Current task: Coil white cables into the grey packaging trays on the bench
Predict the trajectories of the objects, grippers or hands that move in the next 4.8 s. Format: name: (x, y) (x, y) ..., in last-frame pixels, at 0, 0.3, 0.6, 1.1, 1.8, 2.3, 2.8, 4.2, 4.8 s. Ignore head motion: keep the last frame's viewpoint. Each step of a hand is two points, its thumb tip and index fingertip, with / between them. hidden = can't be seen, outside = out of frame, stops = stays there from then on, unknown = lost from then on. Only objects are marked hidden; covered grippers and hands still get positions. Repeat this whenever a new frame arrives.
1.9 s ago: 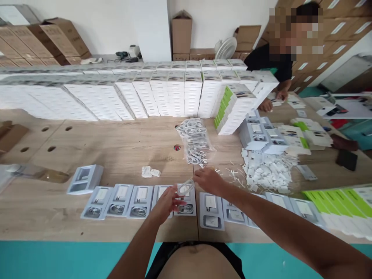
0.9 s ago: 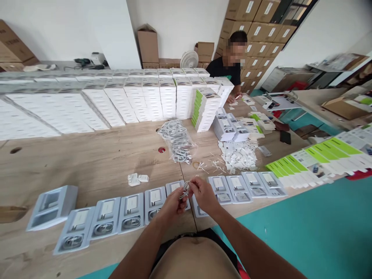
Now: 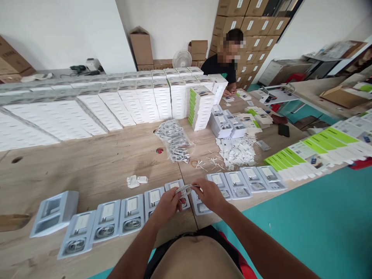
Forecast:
white coiled cable: (184, 191) (183, 190) (184, 194) (188, 195) (205, 205) (203, 206) stops
white coiled cable: hidden hidden hidden hidden hidden hidden hidden (194, 149) (218, 147)
left hand: (182, 191)/(184, 198) (181, 192)/(184, 199) (183, 193)/(185, 200) (187, 198)/(186, 202) (199, 214)/(203, 211) (200, 210)/(200, 212) (200, 209)/(202, 199) (193, 187)/(193, 187) (200, 155)/(198, 159)
right hand: (193, 187)/(191, 187) (191, 188)/(190, 191) (188, 187)/(189, 190) (193, 195)/(194, 187) (209, 202)/(207, 203) (206, 216)/(205, 203) (206, 167)/(204, 167) (198, 148)/(197, 150) (218, 144)/(213, 149)

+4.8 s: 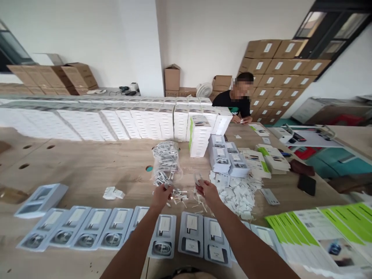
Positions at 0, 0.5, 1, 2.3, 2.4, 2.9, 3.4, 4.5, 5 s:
white coiled cable: (198, 183) (188, 200) (190, 221) (190, 204) (190, 207) (191, 211) (189, 217) (192, 245) (189, 247)
left hand: (174, 186)/(172, 190) (188, 195)/(187, 201) (187, 210)/(186, 226) (185, 210)/(184, 208) (186, 213)/(185, 208) (185, 216)/(188, 216) (189, 218)/(190, 225) (183, 256)/(191, 252) (182, 256)/(187, 252)
right hand: (197, 180)/(194, 183) (198, 201)/(192, 196) (201, 210)/(196, 205) (199, 209)/(196, 197) (197, 210)/(195, 198) (198, 213)/(199, 218) (193, 212)/(193, 215) (197, 251)/(196, 255) (194, 246)/(190, 245)

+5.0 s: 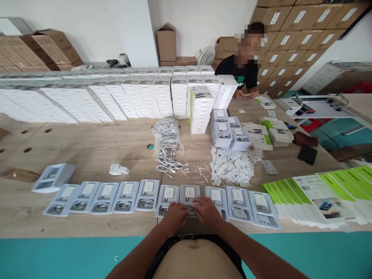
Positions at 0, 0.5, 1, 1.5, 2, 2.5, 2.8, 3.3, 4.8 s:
white coiled cable: hidden (163, 166) (178, 176) (185, 182) (190, 186) (189, 187) (189, 187) (189, 187) (217, 209)
left hand: (185, 217)/(190, 213) (160, 168)/(161, 166) (177, 175)/(174, 181) (184, 185)/(182, 191) (187, 183)/(185, 193) (189, 188)/(190, 184) (188, 190)/(190, 188) (187, 194)/(186, 191) (211, 218)/(214, 215)
right hand: (196, 209)/(192, 208) (204, 196)/(200, 195) (189, 175)/(186, 166) (200, 176)/(198, 179) (196, 181)/(196, 184) (200, 185)/(195, 174) (196, 186)/(194, 187) (196, 184)/(196, 188) (223, 221)/(217, 213)

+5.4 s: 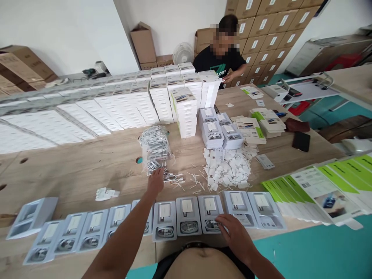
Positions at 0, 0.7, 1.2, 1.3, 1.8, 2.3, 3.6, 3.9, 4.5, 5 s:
white coiled cable: hidden (189, 198) (191, 219) (189, 221) (188, 219) (186, 219) (198, 217) (233, 224) (248, 221) (242, 222)
left hand: (162, 179)/(165, 170) (188, 203)/(187, 202) (195, 212)/(190, 212) (196, 213)/(190, 214) (194, 212)/(190, 209) (186, 218)/(185, 201) (190, 219)/(191, 221) (220, 227)/(226, 217) (239, 236)/(243, 227) (173, 184)/(176, 175)
right hand: (220, 224)/(215, 220) (196, 191)/(194, 192) (192, 199)/(192, 204) (191, 200)/(191, 205) (192, 203)/(190, 208) (195, 203)/(192, 202) (202, 214)/(202, 205) (239, 220)/(236, 217) (248, 231)/(242, 219) (241, 228)/(238, 217)

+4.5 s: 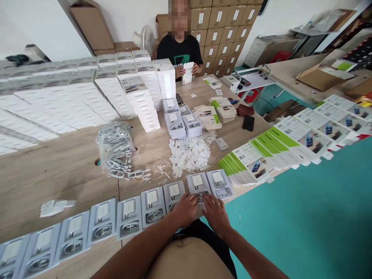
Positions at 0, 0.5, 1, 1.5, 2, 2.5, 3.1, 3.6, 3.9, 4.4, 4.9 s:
white coiled cable: hidden hidden (128, 169) (150, 184) (148, 195) (149, 192) (151, 196) (153, 192) (149, 195) (158, 197) (226, 186)
left hand: (197, 213)/(201, 204) (134, 181)/(139, 171) (127, 172)/(128, 173) (140, 186)/(144, 197) (138, 194)/(145, 197) (140, 200)/(147, 192) (142, 203)/(146, 208) (145, 199)/(149, 204) (146, 201)/(150, 204) (152, 209)/(152, 211) (201, 201)/(205, 189)
right hand: (205, 206)/(201, 198) (197, 206)/(196, 197) (176, 194)/(172, 188) (158, 179)/(158, 184) (147, 190)/(149, 194) (155, 194)/(150, 191) (156, 194)/(159, 195) (156, 194)/(160, 196) (150, 190)/(152, 193) (159, 198)/(159, 193) (230, 184)/(230, 183)

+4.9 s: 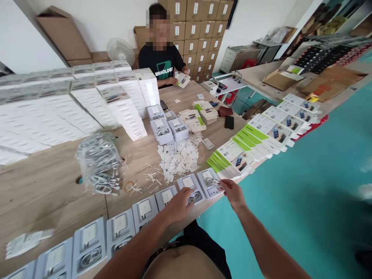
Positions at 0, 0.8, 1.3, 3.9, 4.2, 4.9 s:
white coiled cable: (216, 184) (216, 189) (209, 187) stops
left hand: (194, 202)/(197, 190) (215, 195)/(216, 195) (200, 204)/(205, 198) (169, 233)/(168, 238) unknown
right hand: (220, 181)/(220, 181) (221, 193)/(217, 189) (219, 196)/(213, 188) unknown

